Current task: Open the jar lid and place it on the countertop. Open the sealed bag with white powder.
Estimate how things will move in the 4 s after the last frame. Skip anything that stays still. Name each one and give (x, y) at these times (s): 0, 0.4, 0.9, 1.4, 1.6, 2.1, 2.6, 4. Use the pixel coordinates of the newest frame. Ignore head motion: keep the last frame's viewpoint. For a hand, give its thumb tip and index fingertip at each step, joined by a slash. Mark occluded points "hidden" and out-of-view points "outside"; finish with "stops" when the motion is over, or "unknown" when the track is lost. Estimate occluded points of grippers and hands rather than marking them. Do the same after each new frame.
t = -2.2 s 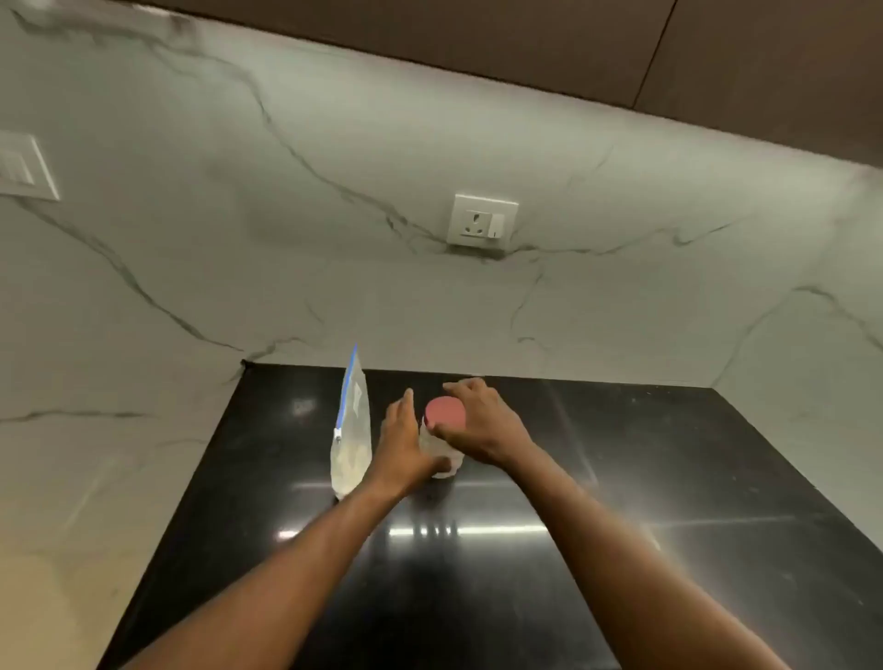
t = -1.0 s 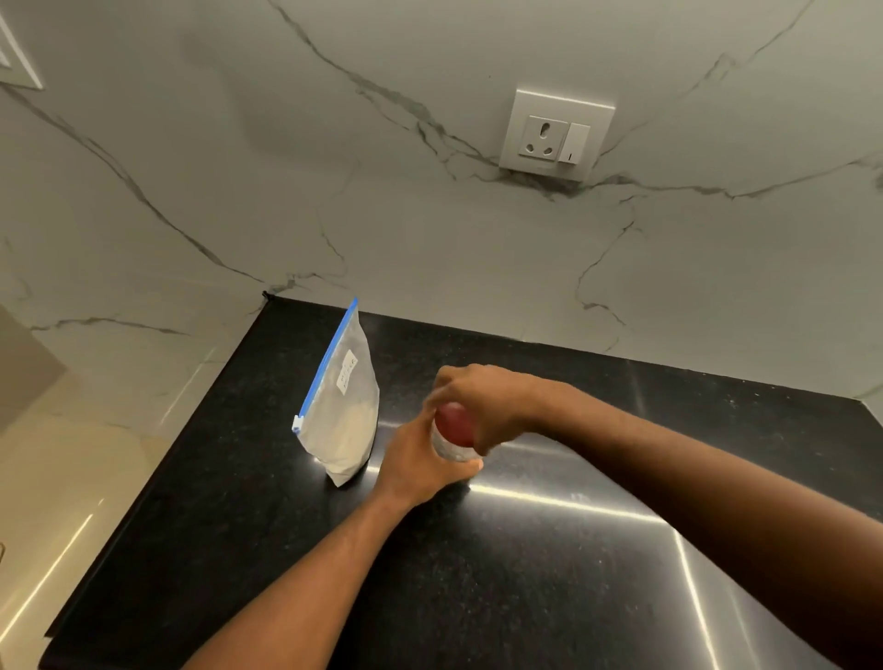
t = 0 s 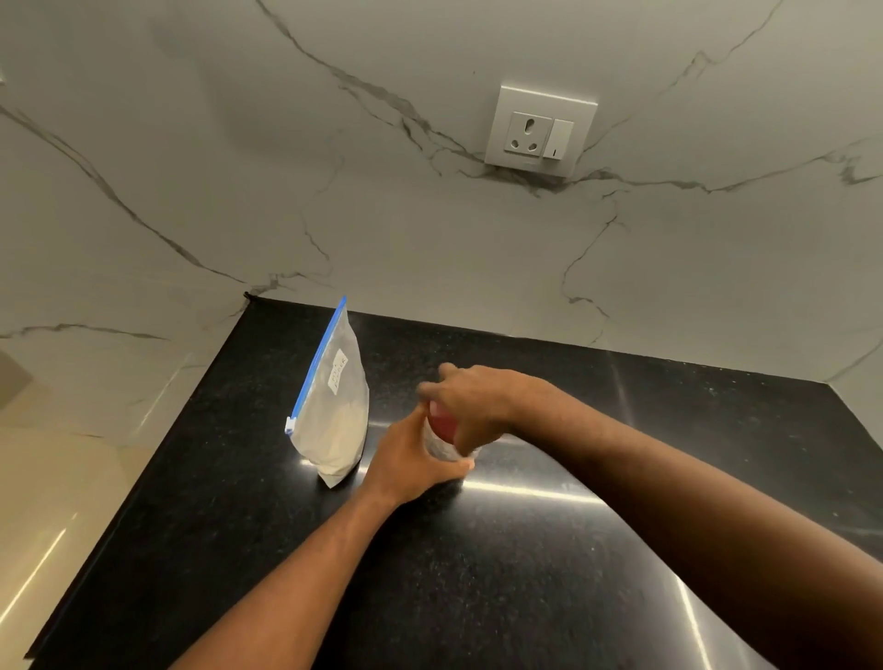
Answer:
red jar lid: (446, 420) (445, 401) (472, 365) (519, 456) stops
left hand: (475, 464)/(450, 411) (477, 464)/(453, 406) (474, 464)/(453, 403) (471, 483)/(405, 413) (467, 494)/(398, 429) (376, 464)/(365, 444) (299, 436)/(295, 439) (241, 411)/(253, 424)
right hand: (451, 446)/(423, 400) (422, 422)/(464, 396) (458, 402)/(463, 335) (497, 474)/(535, 450) (496, 479)/(533, 438) (389, 423)/(391, 392) (302, 426)/(258, 414) (330, 364)/(315, 345)

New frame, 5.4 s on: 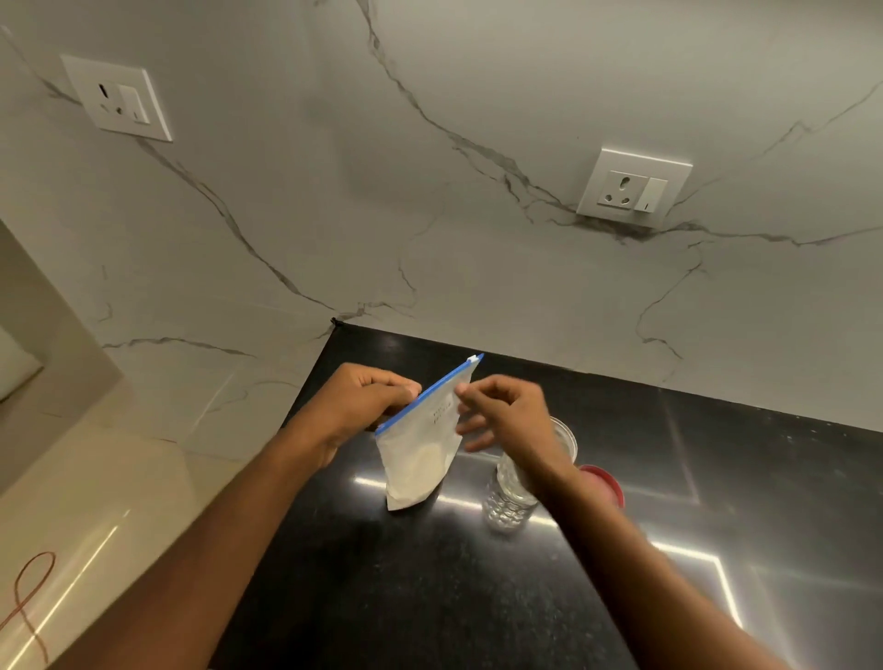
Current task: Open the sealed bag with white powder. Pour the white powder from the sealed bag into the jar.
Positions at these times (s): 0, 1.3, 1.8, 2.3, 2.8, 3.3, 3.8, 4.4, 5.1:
clear bag with blue zipper: (421, 438) (423, 445) (427, 441) (459, 406) (585, 357) (644, 390) (647, 411) (632, 407) (616, 405)
left hand: (416, 390)/(423, 396) (418, 406)/(422, 421) (425, 404)/(432, 353) (474, 343)/(482, 342) (643, 274)/(655, 270) (648, 334)/(660, 328) (576, 375)/(593, 365) (544, 381)/(552, 364) (523, 386)/(532, 369)
right hand: (461, 387)/(459, 398) (443, 397)/(423, 413) (460, 413)/(458, 424) (494, 405)/(486, 409) (646, 364)/(600, 360) (745, 397)/(736, 393) (757, 393)/(755, 386) (737, 370)/(742, 365) (716, 359)/(716, 356)

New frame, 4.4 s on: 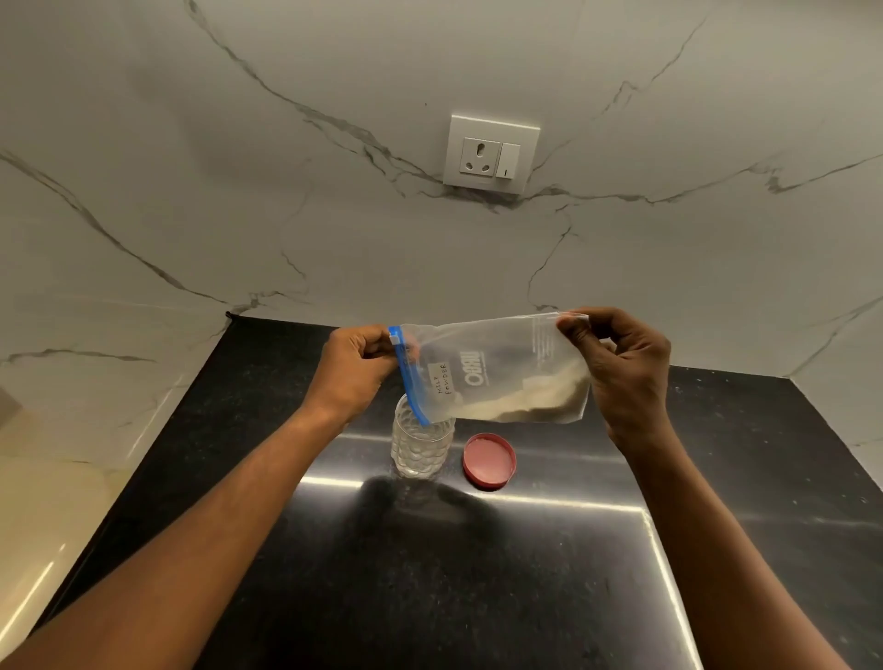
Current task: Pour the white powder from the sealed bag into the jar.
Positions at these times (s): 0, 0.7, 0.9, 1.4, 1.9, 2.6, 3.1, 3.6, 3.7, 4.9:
clear bag with blue zipper: (494, 369) (478, 370) (478, 370) (474, 373) (477, 368) (476, 364) stops
left hand: (407, 351)/(414, 334) (390, 359)/(397, 341) (393, 360)/(397, 342) (391, 366)/(392, 348) (394, 361)/(393, 342) (393, 363)/(394, 347) (393, 365)/(393, 352) (391, 370)/(393, 358) (392, 371)/(394, 358) (390, 378)/(390, 366)
right hand: (567, 320)/(567, 315) (539, 311)/(537, 308) (538, 314)/(538, 309) (523, 314)/(524, 309) (524, 311)/(525, 305) (522, 299)/(520, 293) (519, 297)/(517, 295) (515, 298)/(514, 294) (515, 307)/(513, 296) (496, 289)/(491, 283)

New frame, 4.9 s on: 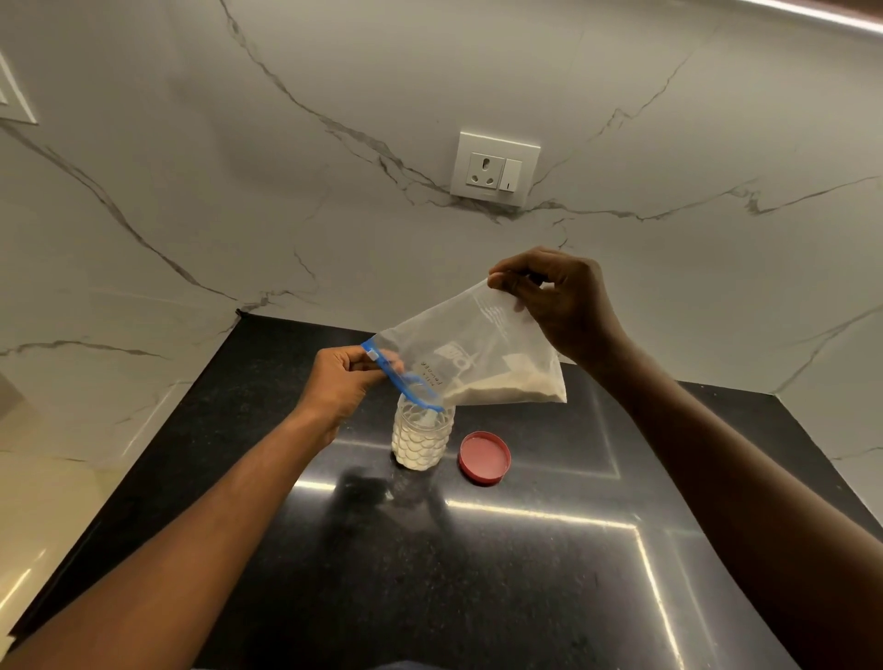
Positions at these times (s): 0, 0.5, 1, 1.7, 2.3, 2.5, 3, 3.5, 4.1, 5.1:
clear bag with blue zipper: (472, 352) (464, 354) (469, 360) (462, 363) (464, 359) (466, 357) (466, 354) (463, 357) (458, 364) (438, 352)
left hand: (394, 368)/(395, 357) (388, 365)/(390, 353) (381, 376)/(379, 360) (381, 372)/(375, 357) (387, 371)/(383, 351) (389, 371)/(386, 352) (389, 371)/(387, 350) (388, 372)/(383, 352) (383, 376)/(377, 359) (376, 377)/(373, 363)
right hand: (497, 282)/(493, 277) (493, 285)/(491, 279) (496, 297)/(493, 288) (492, 292)/(486, 284) (486, 286)/(480, 280) (484, 284)/(480, 279) (484, 282)/(478, 279) (478, 283)/(474, 279) (473, 326)/(483, 319) (501, 326)/(493, 312)

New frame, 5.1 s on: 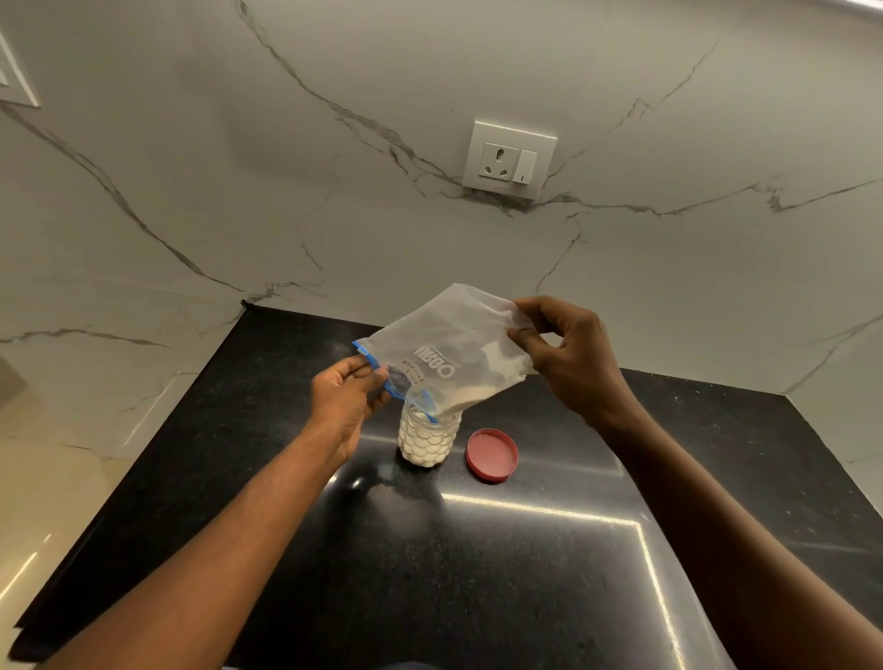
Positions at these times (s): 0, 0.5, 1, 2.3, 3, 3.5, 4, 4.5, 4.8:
clear bag with blue zipper: (448, 349) (444, 349) (445, 339) (444, 338) (444, 334) (447, 337) (455, 342) (464, 335) (469, 312)
left hand: (384, 373)/(381, 359) (384, 373)/(382, 358) (378, 369)/(375, 353) (384, 373)/(380, 358) (386, 373)/(381, 354) (388, 370)/(384, 354) (390, 371)/(382, 352) (390, 364)/(386, 348) (377, 270)/(380, 268)
right hand: (515, 324)/(507, 309) (503, 313)/(496, 300) (495, 372)/(505, 352) (504, 347)/(514, 358) (510, 346)/(519, 354) (517, 343)/(521, 353) (525, 335)/(533, 356) (531, 346)/(536, 360) (522, 360)/(518, 361)

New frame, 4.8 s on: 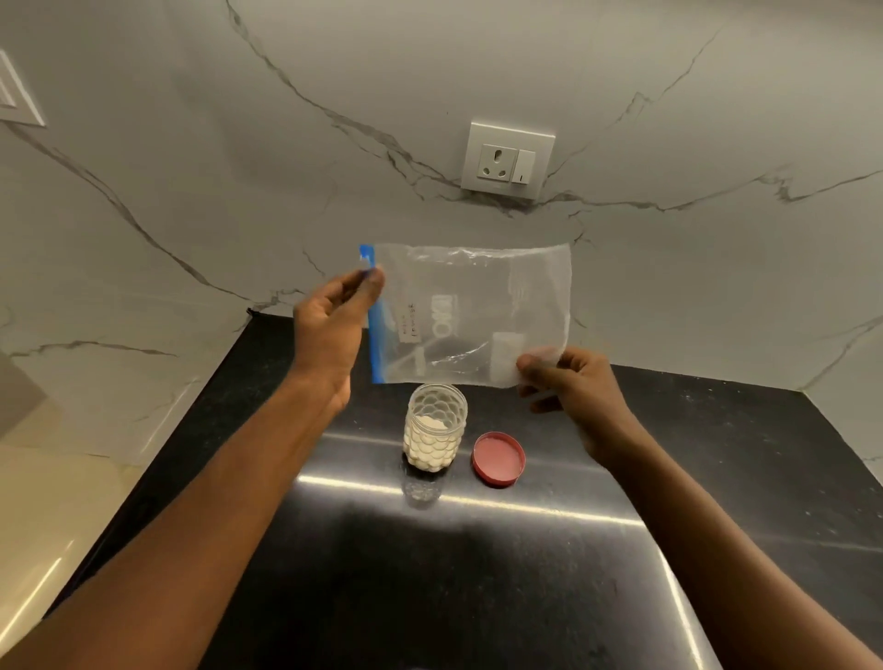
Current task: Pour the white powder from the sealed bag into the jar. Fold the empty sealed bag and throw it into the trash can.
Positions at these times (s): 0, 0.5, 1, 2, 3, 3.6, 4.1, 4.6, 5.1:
clear bag with blue zipper: (468, 315) (362, 358) (338, 430) (298, 391) (274, 386) (298, 408) (304, 446) (297, 500) (197, 570)
left hand: (374, 276)/(378, 274) (376, 298)/(376, 274) (359, 366)/(367, 340) (274, 406)/(280, 380) (254, 432)/(263, 409) (299, 454)/(291, 410) (312, 424)/(333, 407) (294, 511)/(290, 456) (157, 519)/(205, 519)
right hand: (523, 362)/(520, 363) (407, 412)/(430, 430) (375, 364)/(372, 346) (379, 305)/(366, 309) (351, 413)/(323, 412) (315, 397)/(334, 379) (310, 480)/(315, 407) (318, 483)/(330, 447) (255, 591)/(193, 571)

